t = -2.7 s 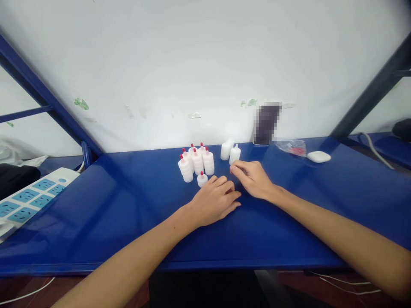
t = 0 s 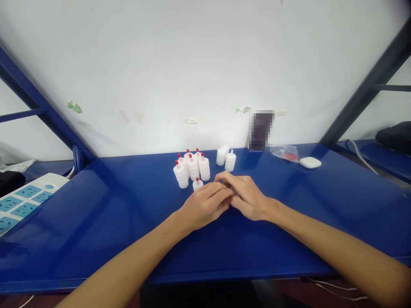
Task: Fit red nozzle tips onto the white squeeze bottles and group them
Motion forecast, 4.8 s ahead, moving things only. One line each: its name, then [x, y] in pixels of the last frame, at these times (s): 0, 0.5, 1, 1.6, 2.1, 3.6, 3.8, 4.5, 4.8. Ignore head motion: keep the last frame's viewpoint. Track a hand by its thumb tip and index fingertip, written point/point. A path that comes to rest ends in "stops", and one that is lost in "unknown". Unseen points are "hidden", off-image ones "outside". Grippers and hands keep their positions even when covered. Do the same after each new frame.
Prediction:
small white nozzle cap: hidden hidden hidden [239, 188] hidden [230, 182] stops
left hand: [229, 199]/[235, 196] [231, 199]/[235, 194] [198, 173]/[201, 170] [195, 172]/[200, 168] [233, 199]/[240, 199] [194, 166]/[196, 165] [195, 168]/[196, 168] [210, 189]/[213, 190] [232, 214]/[228, 215]
right hand: [230, 197]/[216, 186] [231, 195]/[220, 187] [227, 170]/[226, 176] [230, 181]/[232, 190] [234, 206]/[224, 187] [230, 180]/[225, 175] [231, 189]/[229, 192] [232, 180]/[230, 180] [232, 176]/[234, 179]

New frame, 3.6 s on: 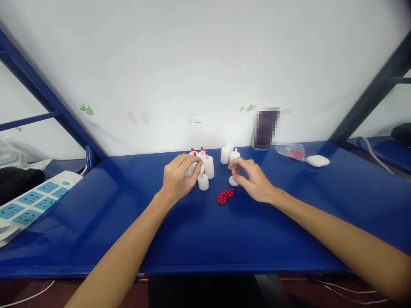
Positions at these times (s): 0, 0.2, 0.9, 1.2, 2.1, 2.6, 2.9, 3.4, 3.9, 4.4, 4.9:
white squeeze bottle with red tip: [203, 182] [203, 182] [203, 182] [203, 182] [203, 182] [200, 178] [196, 174] stops
white squeeze bottle: [234, 156] [234, 156] [234, 156] [234, 156] [234, 156] [234, 156] [234, 156] [233, 160] [248, 159] [239, 168] [237, 170]
left hand: [199, 163]/[200, 163] [200, 165]/[201, 165] [215, 185]/[217, 187] [236, 210]/[232, 211] [186, 164]/[189, 162] [205, 178]/[201, 164] [202, 174]/[199, 156] [241, 213]/[238, 210] [244, 182]/[243, 183] [224, 190]/[228, 188] [220, 191]/[223, 188]
right hand: [234, 177]/[229, 172] [235, 186]/[233, 189] [236, 178]/[234, 178] [236, 174]/[238, 177] [204, 157]/[213, 166] [224, 151]/[230, 155] [245, 148]/[251, 151] [234, 157]/[235, 156] [246, 158]/[248, 160] [237, 165]/[235, 164] [235, 162]/[233, 167]

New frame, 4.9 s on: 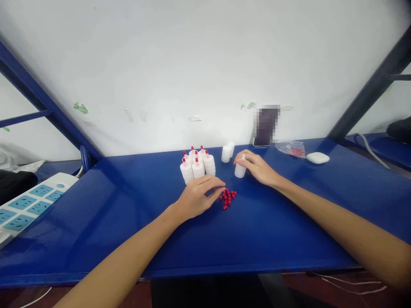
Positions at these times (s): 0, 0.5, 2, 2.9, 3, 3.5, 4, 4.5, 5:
white squeeze bottle: [240, 169] [240, 173] hidden [231, 179] [230, 183] [233, 191] stops
left hand: [223, 190]/[226, 187] [228, 192]/[229, 190] [215, 181]/[212, 182] [221, 181]/[219, 184] [223, 180]/[221, 184] [225, 185]/[225, 186] [226, 184]/[227, 185] stops
right hand: [237, 160]/[235, 166] [232, 175]/[234, 176] [235, 163]/[241, 175] [228, 185]/[217, 172] [226, 189]/[215, 174] [229, 197]/[214, 185] [224, 197]/[219, 185] stops

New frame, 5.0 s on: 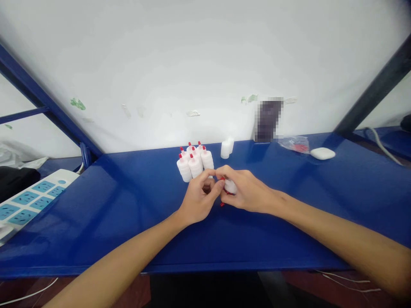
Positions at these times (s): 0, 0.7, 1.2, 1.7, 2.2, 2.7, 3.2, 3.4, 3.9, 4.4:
white squeeze bottle: [230, 186] [240, 174] [246, 166] [241, 166] [236, 184] [236, 188] [235, 190] [239, 188] [235, 189] [242, 164]
left hand: [225, 181]/[223, 181] [204, 173]/[204, 169] [229, 209]/[217, 202] [223, 204]/[215, 206] [221, 188]/[217, 192] [220, 185]/[218, 187] [223, 187]/[222, 188] [224, 190]/[224, 186] [225, 186]/[225, 187] [200, 168]/[201, 166]
right hand: [223, 191]/[216, 181] [236, 164]/[231, 163] [237, 167]/[237, 164] [232, 167]/[230, 165] [231, 190]/[222, 184] [232, 192]/[219, 186] [230, 193]/[219, 191] [232, 190]/[222, 189] [229, 192]/[219, 190] [233, 162]/[231, 159]

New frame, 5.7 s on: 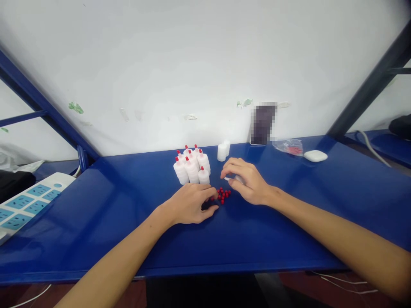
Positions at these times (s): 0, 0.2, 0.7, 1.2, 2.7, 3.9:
white squeeze bottle: [235, 180] [237, 180] [233, 184] [229, 187] [233, 184] [237, 178]
left hand: [216, 207]/[215, 203] [214, 201]/[212, 198] [215, 172]/[216, 178] [217, 175]/[216, 186] [226, 181]/[224, 187] [198, 165]/[201, 157]
right hand: [230, 180]/[224, 181] [231, 180]/[229, 181] [229, 185]/[216, 177] [224, 186]/[211, 177] [230, 173]/[234, 180] [230, 167]/[234, 174]

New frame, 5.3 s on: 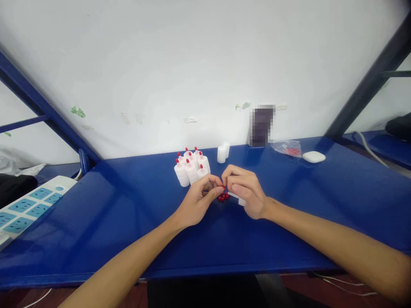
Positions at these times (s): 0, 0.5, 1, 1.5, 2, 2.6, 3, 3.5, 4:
white squeeze bottle: [240, 199] [237, 202] [235, 204] [227, 184] [218, 159] hidden hidden hidden hidden
white squeeze bottle: [221, 154] [221, 154] [221, 154] [221, 154] [221, 154] [221, 154] [221, 155] [225, 169] [225, 170]
left hand: [224, 187]/[223, 190] [230, 195]/[226, 198] [234, 203]/[224, 206] [222, 182]/[219, 183] [229, 207]/[226, 213] [217, 192]/[216, 197] [216, 190]/[215, 195] [216, 192]/[220, 189] [217, 197]/[227, 192]
right hand: [233, 184]/[238, 198] [228, 195]/[232, 204] [224, 201]/[224, 206] [221, 187]/[214, 182] [219, 158]/[214, 152] [207, 159]/[202, 152] [227, 148]/[227, 148] [221, 162]/[225, 162] [217, 172]/[218, 170]

